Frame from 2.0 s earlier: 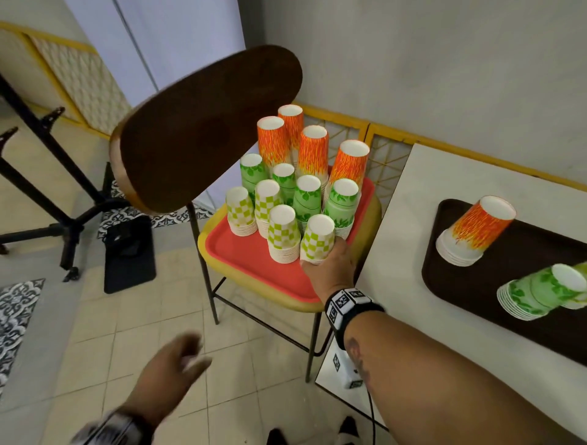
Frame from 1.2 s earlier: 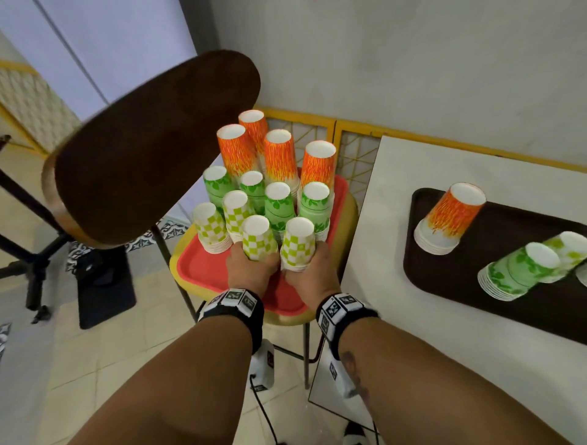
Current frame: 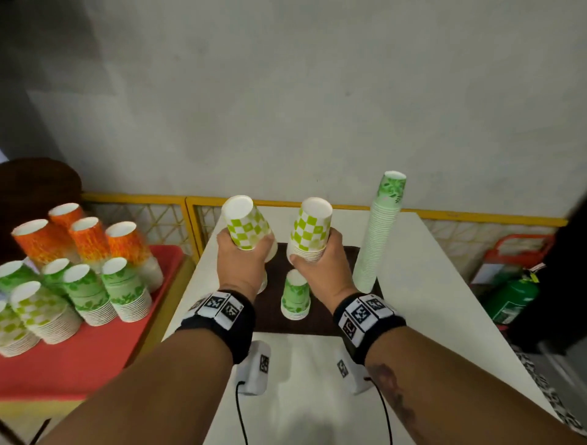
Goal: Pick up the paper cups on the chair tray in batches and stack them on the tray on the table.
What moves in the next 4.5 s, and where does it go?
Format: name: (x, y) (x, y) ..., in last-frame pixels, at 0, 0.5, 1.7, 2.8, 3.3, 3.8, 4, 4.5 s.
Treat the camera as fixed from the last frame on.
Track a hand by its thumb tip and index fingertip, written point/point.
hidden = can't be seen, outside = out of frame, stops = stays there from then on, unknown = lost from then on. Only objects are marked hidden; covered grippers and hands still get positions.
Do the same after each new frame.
green checkered paper cup stack: (310, 229) (331, 245) hidden hidden hidden hidden hidden hidden
green checkered paper cup stack: (248, 226) (274, 220) hidden hidden hidden hidden hidden hidden
green checkered paper cup stack: (44, 312) (44, 312) (44, 312) (44, 312) (44, 312) (50, 325) (53, 330) (57, 328)
left hand: (270, 234)/(244, 233) (303, 224)/(274, 220) unknown
right hand: (289, 256)/(315, 235) (318, 266)/(335, 250) unknown

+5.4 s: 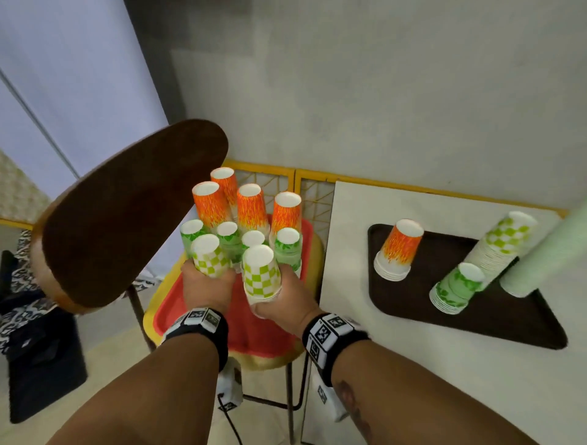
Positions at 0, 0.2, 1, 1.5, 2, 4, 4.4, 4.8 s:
green checkered paper cup stack: (261, 273) (298, 272) (559, 162) (504, 214) (514, 225) hidden hidden hidden
green checkered paper cup stack: (210, 256) (254, 262) (520, 164) (527, 157) hidden hidden hidden hidden
left hand: (234, 267)/(203, 263) (275, 270)/(241, 268) (536, 175)/(489, 170) (540, 176)/(504, 161) unknown
right hand: (248, 305)/(264, 274) (293, 304)/(302, 270) (568, 192)/outside (505, 236)/(524, 222) unknown

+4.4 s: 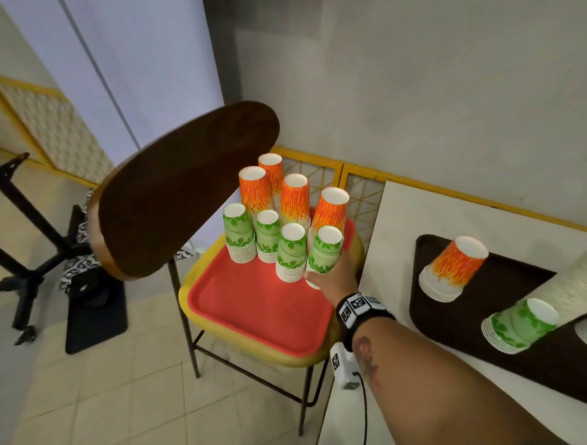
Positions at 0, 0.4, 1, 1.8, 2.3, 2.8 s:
green leaf paper cup stack: (324, 259) (322, 261) (320, 263) (319, 275) (319, 270) (349, 259)

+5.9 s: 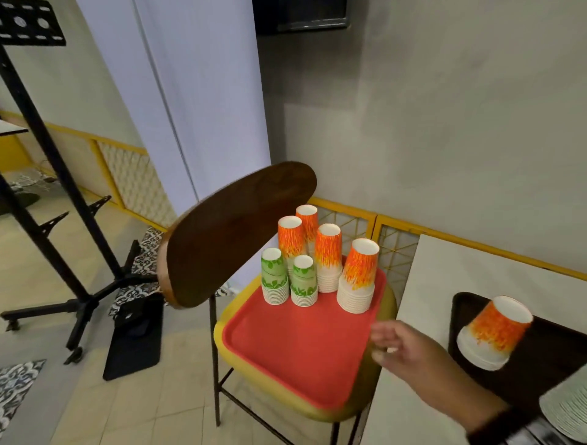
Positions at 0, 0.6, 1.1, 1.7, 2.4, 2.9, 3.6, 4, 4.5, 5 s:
green leaf paper cup stack: (304, 280) hidden hidden (314, 299) (325, 299) (438, 297) outside outside hidden hidden
green leaf paper cup stack: (274, 275) (274, 275) (274, 275) (275, 271) (286, 272) (395, 263) outside hidden hidden hidden

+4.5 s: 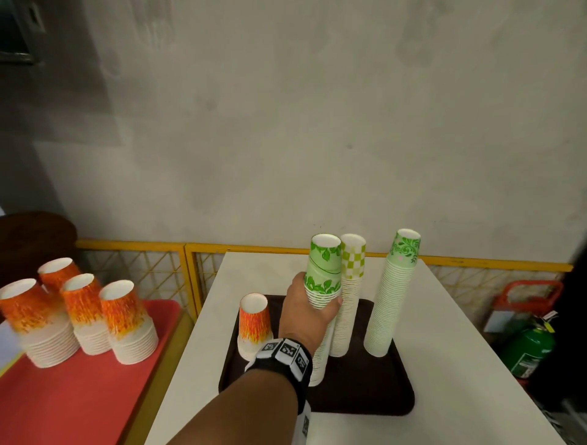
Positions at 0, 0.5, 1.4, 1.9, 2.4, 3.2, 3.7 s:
orange flame paper cup stack: (89, 313) (89, 313) (89, 313) (89, 313) (89, 313) (102, 300) (109, 299)

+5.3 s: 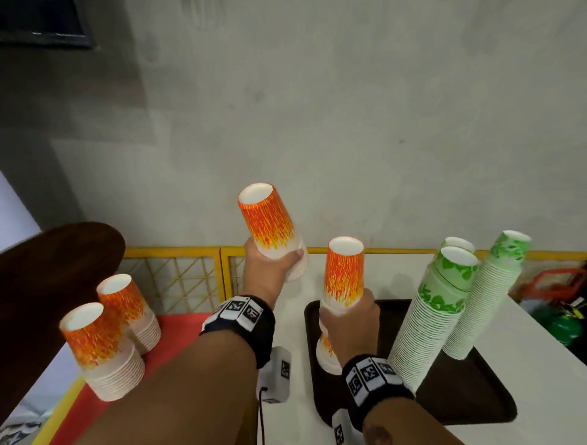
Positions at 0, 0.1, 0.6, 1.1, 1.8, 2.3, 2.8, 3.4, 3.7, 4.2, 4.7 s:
orange flame paper cup stack: (343, 276) (340, 295) (342, 328) hidden hidden hidden hidden hidden hidden hidden hidden
orange flame paper cup stack: (271, 228) (278, 224) hidden hidden (361, 287) stops
orange flame paper cup stack: (101, 350) (101, 350) (101, 350) (101, 350) (101, 350) (101, 350) (132, 344) (166, 337) (181, 334) (180, 332) (174, 325)
right hand: (319, 311)/(352, 295) (320, 332)/(353, 313) unknown

